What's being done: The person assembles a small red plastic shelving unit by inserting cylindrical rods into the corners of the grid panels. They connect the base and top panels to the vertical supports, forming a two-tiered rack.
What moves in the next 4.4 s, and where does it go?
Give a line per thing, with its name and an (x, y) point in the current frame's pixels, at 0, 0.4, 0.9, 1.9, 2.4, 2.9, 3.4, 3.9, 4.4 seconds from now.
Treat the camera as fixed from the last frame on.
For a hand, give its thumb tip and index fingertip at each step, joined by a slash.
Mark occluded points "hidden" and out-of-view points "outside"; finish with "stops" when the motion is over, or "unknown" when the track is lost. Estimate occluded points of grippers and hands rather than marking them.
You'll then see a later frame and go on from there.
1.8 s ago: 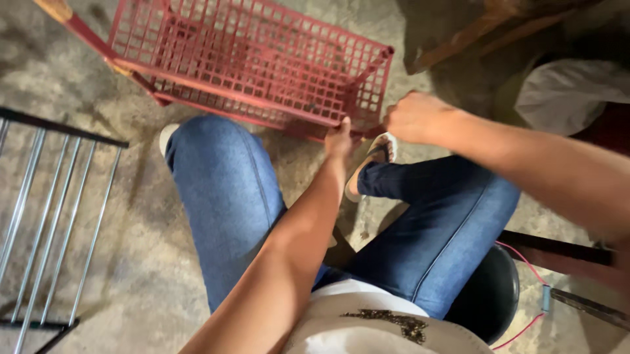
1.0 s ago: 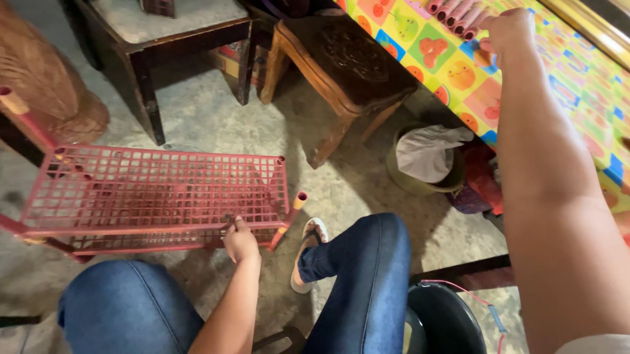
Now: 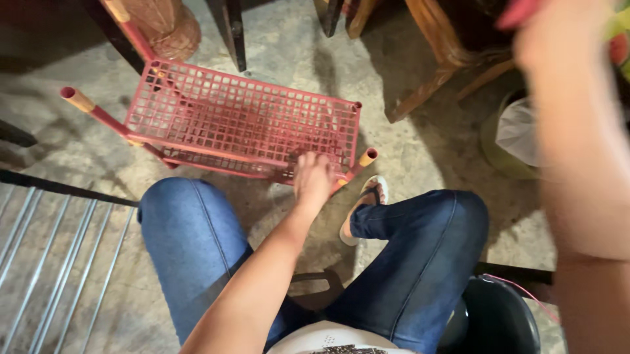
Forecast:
red plastic shelf rack: (246, 120) (249, 123) (256, 125) (252, 120) (253, 124) (260, 126) (258, 126) (257, 127) (251, 122)
red rod with tan tape: hidden (391, 87) (384, 87) (374, 88) (371, 89) (376, 94) stops
left hand: (331, 169)/(326, 161) (323, 188)/(327, 161) (326, 187)/(329, 160) (328, 182)/(328, 161) (329, 185)/(329, 160) (332, 186)/(334, 163) (331, 186)/(335, 166) (334, 187)/(337, 166) (340, 183)/(338, 162)

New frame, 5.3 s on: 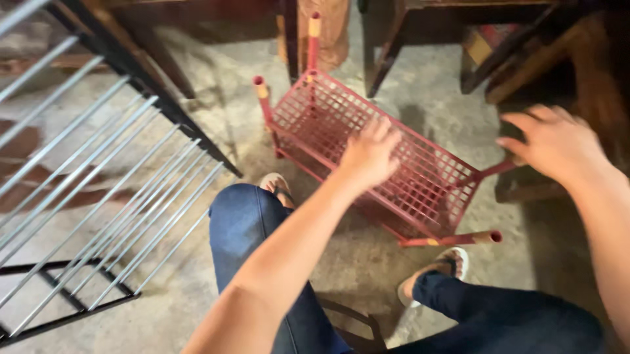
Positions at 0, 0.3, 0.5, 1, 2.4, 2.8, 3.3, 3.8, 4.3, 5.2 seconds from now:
red plastic shelf rack: (369, 157) (369, 157) (369, 157) (378, 123) (391, 126) (404, 124) (399, 131) (390, 133) (371, 137) (432, 156)
left hand: (393, 163)/(395, 135) (302, 38)/(296, 29) outside (356, 53)/(347, 27) (426, 137)/(416, 120) (445, 143)/(454, 126) (359, 36)/(346, 38) (290, 40)/(281, 49) (272, 58)/(269, 60) (345, 88)/(346, 78)
right hand: (503, 148)/(511, 121) (523, 217)/(531, 190) (473, 238)/(480, 206) (432, 228)/(451, 193) (442, 230)/(448, 224) (443, 241)/(449, 229) (444, 247)/(454, 224) (430, 232)/(437, 220) (421, 232)/(424, 229) (474, 252)/(471, 256)

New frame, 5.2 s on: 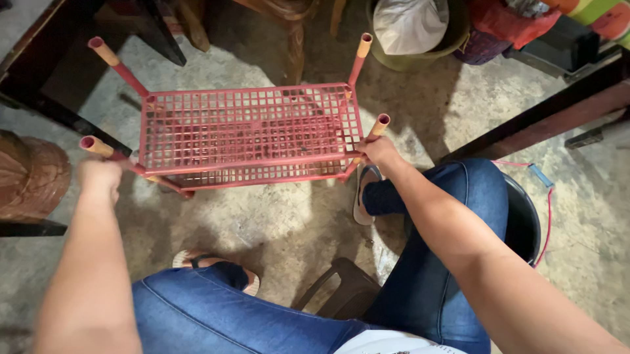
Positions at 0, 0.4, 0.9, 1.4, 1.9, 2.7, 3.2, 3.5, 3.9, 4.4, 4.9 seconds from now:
red plastic shelf rack: (251, 133) (236, 117) (232, 115) (251, 109) (240, 115) (202, 139) (163, 201) (127, 219) (56, 246) (120, 201) (142, 190)
left hand: (133, 161)/(122, 154) (131, 164)/(120, 166) (138, 175)/(130, 172) (129, 163)/(112, 162) (119, 160)/(111, 164) (129, 166)/(116, 153) (121, 164)/(119, 156) (122, 161)/(119, 153) (112, 155)/(118, 154) (148, 167)/(139, 155) (140, 173)/(130, 167)
right hand: (357, 144)/(359, 148) (353, 144)/(358, 146) (361, 149)/(362, 152) (353, 147)/(360, 151) (359, 150)/(363, 154) (357, 137)/(364, 133) (358, 135)/(361, 138) (360, 133)/(362, 137) (365, 134)/(367, 137) (362, 134)/(363, 135) (360, 126)/(359, 128)

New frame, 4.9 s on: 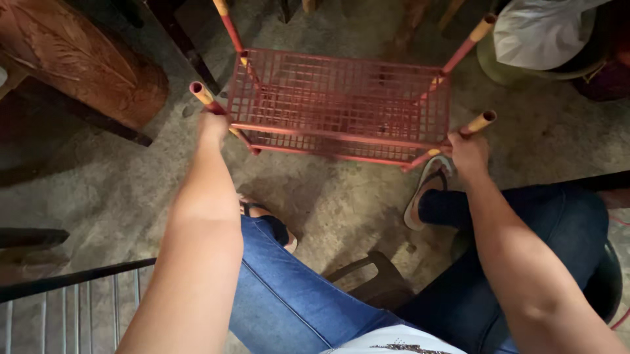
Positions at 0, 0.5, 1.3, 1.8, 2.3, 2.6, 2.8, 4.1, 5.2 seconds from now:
red plastic shelf rack: (340, 103) (335, 132) (328, 162) (257, 194) stops
red plastic grid panel: hidden hidden hidden hidden outside outside outside outside (185, 122)
left hand: (231, 119)/(225, 112) (205, 147)/(196, 142) (221, 183)/(211, 178) (274, 193)/(269, 198) (303, 194)/(329, 181) (311, 182)/(333, 170) (259, 174)/(246, 158) (276, 178)/(265, 159) (191, 145)/(174, 108)
right hand: (452, 133)/(450, 135) (433, 102)/(434, 104) (424, 105)/(428, 101) (371, 125)/(373, 122) (286, 246)/(279, 241) (344, 144)/(346, 146) (462, 11)/(466, 8) outside (446, 18)/(414, 4)

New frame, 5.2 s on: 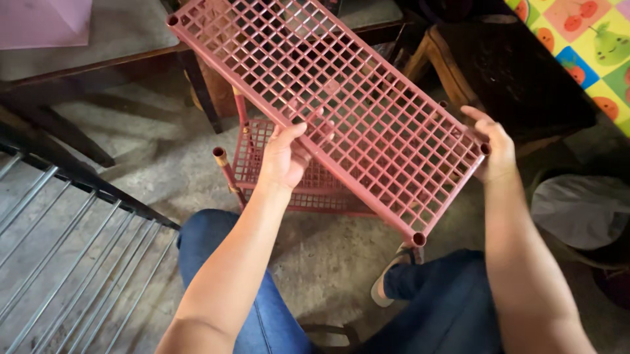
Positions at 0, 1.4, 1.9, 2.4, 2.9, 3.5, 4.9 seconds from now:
red plastic grid panel: (330, 103) (353, 106) (342, 104) (341, 105) (342, 104) (346, 106) (353, 116)
left hand: (301, 125)/(300, 101) (203, 105)/(209, 104) (200, 106)/(205, 105) (202, 101)/(205, 100) (204, 101)/(208, 102) (208, 110)/(206, 111) (225, 114)/(222, 104)
right hand: (486, 126)/(467, 111) (483, 141)/(476, 132) (467, 137)/(459, 130) (462, 140)/(455, 134) (458, 143)/(452, 141) (463, 143)/(457, 142) (456, 104)/(445, 108)

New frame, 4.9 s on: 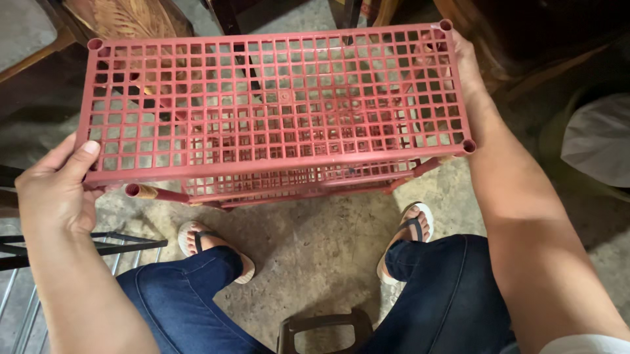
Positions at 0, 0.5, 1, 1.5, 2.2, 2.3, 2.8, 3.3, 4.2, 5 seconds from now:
red plastic grid panel: (276, 102) (278, 103) (277, 104) (291, 111) (269, 119) (268, 116) (266, 118) (262, 119) (271, 116) (264, 108)
left hand: (96, 144)/(91, 129) (103, 145)/(97, 134) (90, 152)/(85, 139) (101, 167)/(104, 153) (84, 161)/(133, 156) (85, 158)/(138, 153) (76, 164)/(131, 146) (84, 161)/(125, 146) (89, 156)/(132, 148) (67, 151)/(118, 146)
right hand: (442, 27)/(427, 35) (448, 23)/(432, 25) (449, 27)/(432, 36) (431, 57)/(438, 21) (327, 172)/(282, 160) (327, 174)/(283, 161) (327, 180)/(282, 163) (325, 180)/(280, 166) (330, 181)/(284, 168) (475, 73)/(474, 77)

